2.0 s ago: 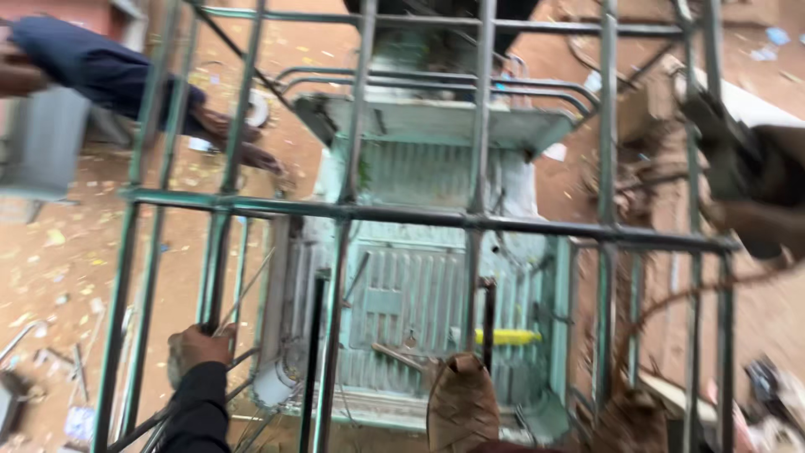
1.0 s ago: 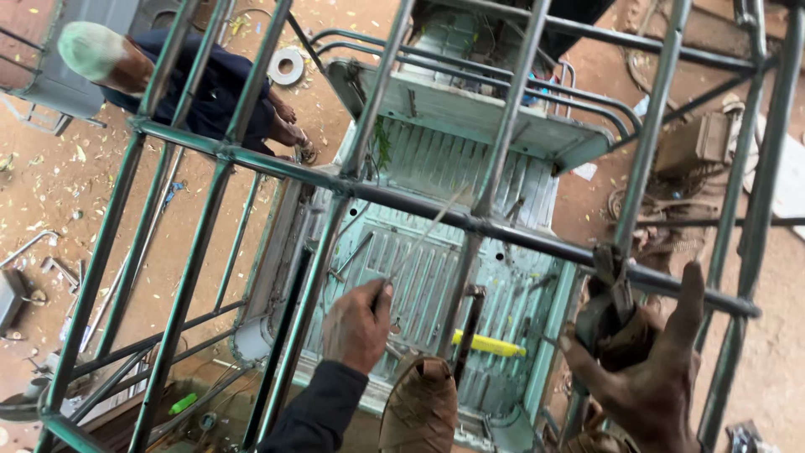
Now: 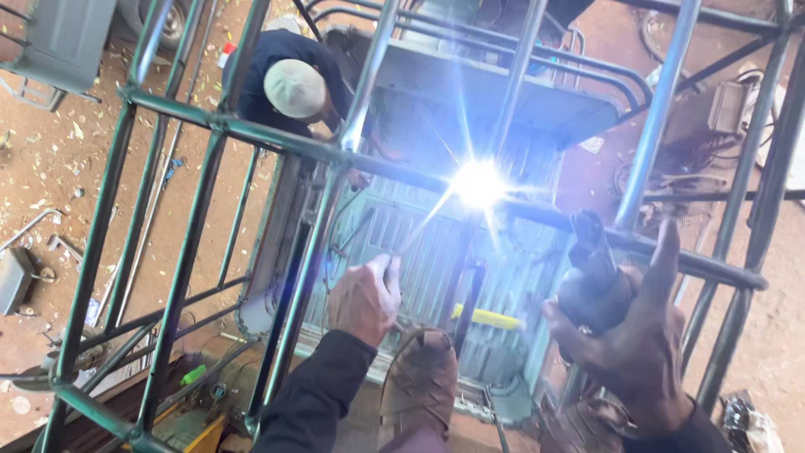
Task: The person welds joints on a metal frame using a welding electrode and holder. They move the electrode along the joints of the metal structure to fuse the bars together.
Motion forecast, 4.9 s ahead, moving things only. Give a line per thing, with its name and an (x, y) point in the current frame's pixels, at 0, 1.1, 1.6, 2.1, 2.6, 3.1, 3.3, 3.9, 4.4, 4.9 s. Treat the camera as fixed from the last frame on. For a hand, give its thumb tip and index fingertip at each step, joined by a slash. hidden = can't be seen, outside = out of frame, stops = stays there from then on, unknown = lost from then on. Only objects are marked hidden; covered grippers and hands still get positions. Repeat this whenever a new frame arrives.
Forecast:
electrode holder with electrode: (594, 277) (592, 276) (611, 282) (604, 282) (585, 278) (588, 280) (602, 284) (586, 278) (583, 281) (581, 275)
right hand: (560, 310)/(684, 227) (549, 307)/(680, 224) (567, 307)/(714, 239) (564, 304)/(700, 235) (550, 307)/(669, 227) (552, 308)/(669, 226) (557, 307)/(681, 232) (550, 308)/(667, 223) (546, 310)/(669, 229) (544, 303)/(658, 217)

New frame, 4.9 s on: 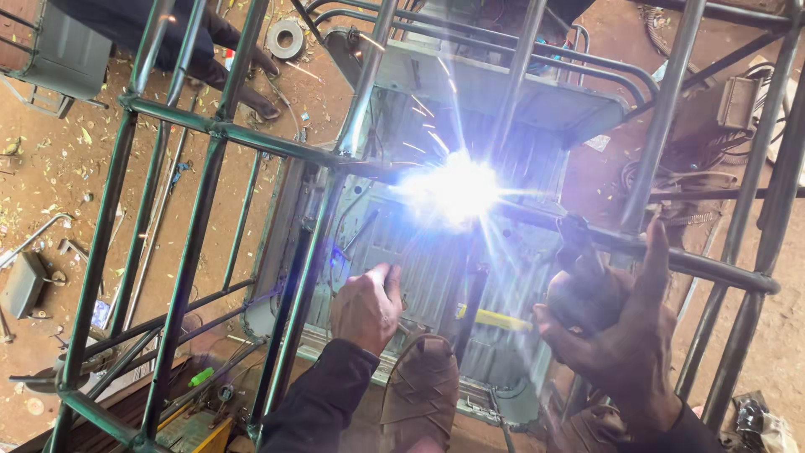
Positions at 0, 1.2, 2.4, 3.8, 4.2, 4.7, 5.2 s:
electrode holder with electrode: (584, 279) (581, 280) (587, 298) (546, 312) stops
right hand: (547, 307)/(661, 221) (537, 305)/(660, 228) (545, 331)/(658, 258) (516, 330)/(589, 278) stops

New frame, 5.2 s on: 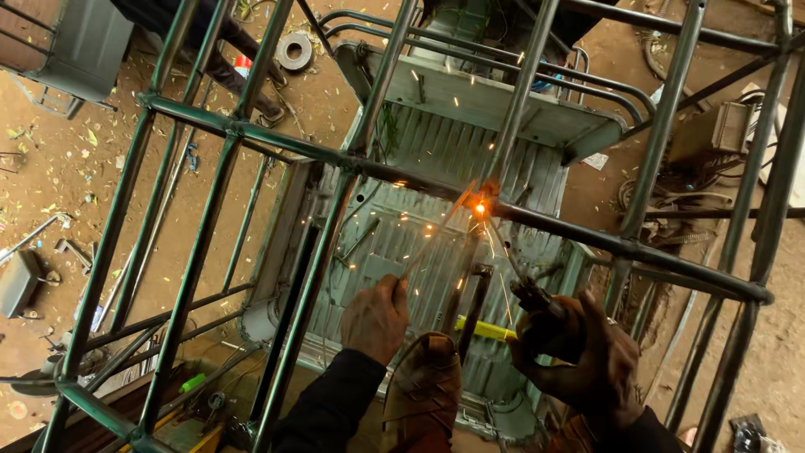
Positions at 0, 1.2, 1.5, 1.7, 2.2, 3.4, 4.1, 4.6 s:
electrode holder with electrode: (545, 321) (567, 309) (548, 318) (544, 319) stops
right hand: (515, 338)/(591, 287) (523, 335)/(610, 287) (514, 342)/(589, 292) (513, 346)/(580, 290) (514, 333)/(578, 285) (519, 336)/(571, 291) (514, 347)/(585, 291) (512, 333)/(579, 284)

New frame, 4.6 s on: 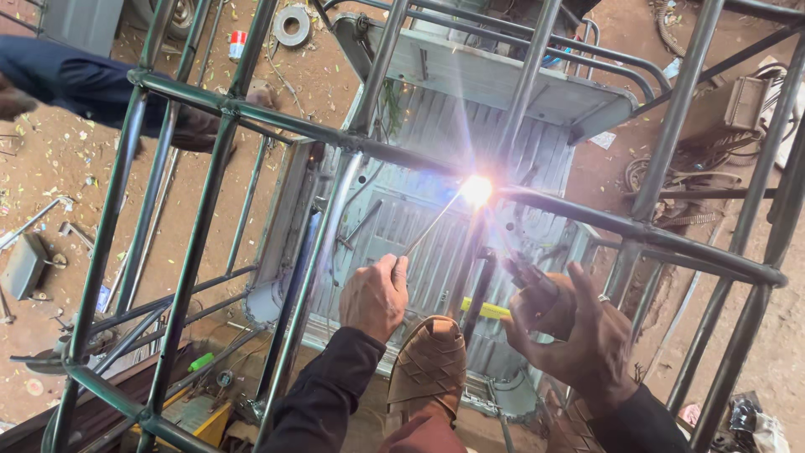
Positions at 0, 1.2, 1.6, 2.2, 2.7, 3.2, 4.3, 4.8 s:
electrode holder with electrode: (541, 297) (559, 295) (553, 295) (553, 294) (654, 295) (703, 304) (695, 289) (702, 286)
thin welding rod: (438, 218) (439, 211) (439, 210) (432, 220) (446, 202) (528, 214) (543, 208) (548, 207)
left hand: (405, 258)/(395, 274) (402, 257)/(392, 275) (403, 257)/(393, 273) (402, 255)/(393, 272) (408, 250)/(399, 268) (469, 248)/(453, 256) (492, 231)/(474, 241) (494, 231)/(475, 242)
right hand: (511, 314)/(580, 263) (520, 317)/(606, 262) (517, 318)/(594, 256) (521, 304)/(579, 255) (598, 306)/(740, 264) (643, 307)/(794, 286) (646, 301)/(798, 272) (648, 297)/outside

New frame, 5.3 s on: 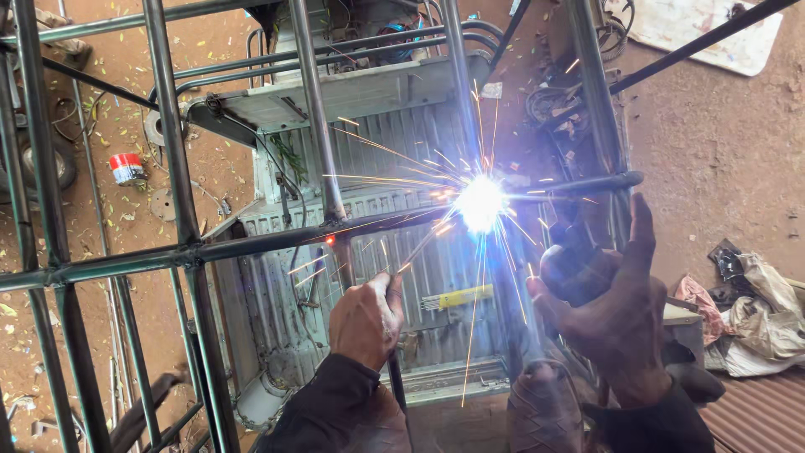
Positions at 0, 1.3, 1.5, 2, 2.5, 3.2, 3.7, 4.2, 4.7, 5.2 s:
thin welding rod: (430, 234) (426, 236) (419, 249) (440, 227) (439, 227) (432, 233) (437, 228) (435, 233) (439, 228) (429, 240)

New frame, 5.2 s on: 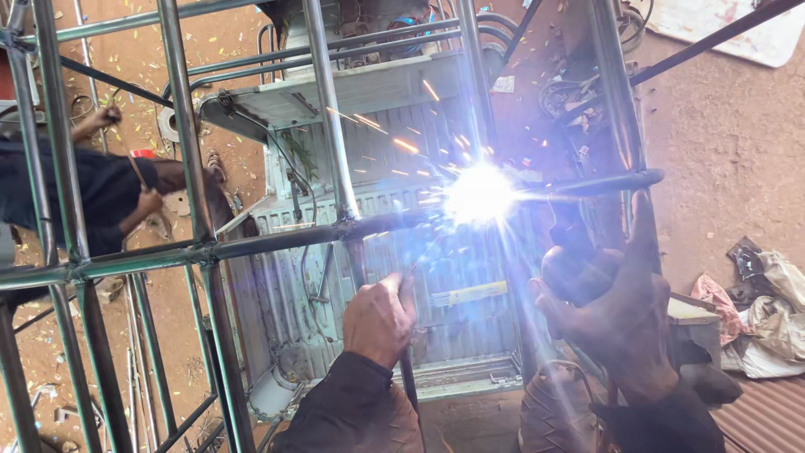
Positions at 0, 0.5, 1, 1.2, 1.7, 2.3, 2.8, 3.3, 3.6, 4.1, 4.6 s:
electrode holder with electrode: (579, 255) (586, 258) (574, 257) (574, 257) (579, 259) (574, 257) (604, 254) (589, 255) (587, 255) (583, 257) (650, 243)
thin welding rod: (436, 239) (444, 231) (451, 227) (436, 243) (438, 236) (442, 233) (445, 231) (445, 232) (442, 238) (442, 237) (447, 220)
right hand: (543, 288)/(652, 194) (547, 285)/(662, 195) (541, 286)/(643, 192) (542, 287)/(645, 197) (539, 284)/(648, 195) (539, 275)/(643, 186) (566, 281)/(670, 201) (552, 283)/(649, 194) (552, 285)/(594, 231) (554, 287)/(647, 196) (607, 263)/(708, 202)

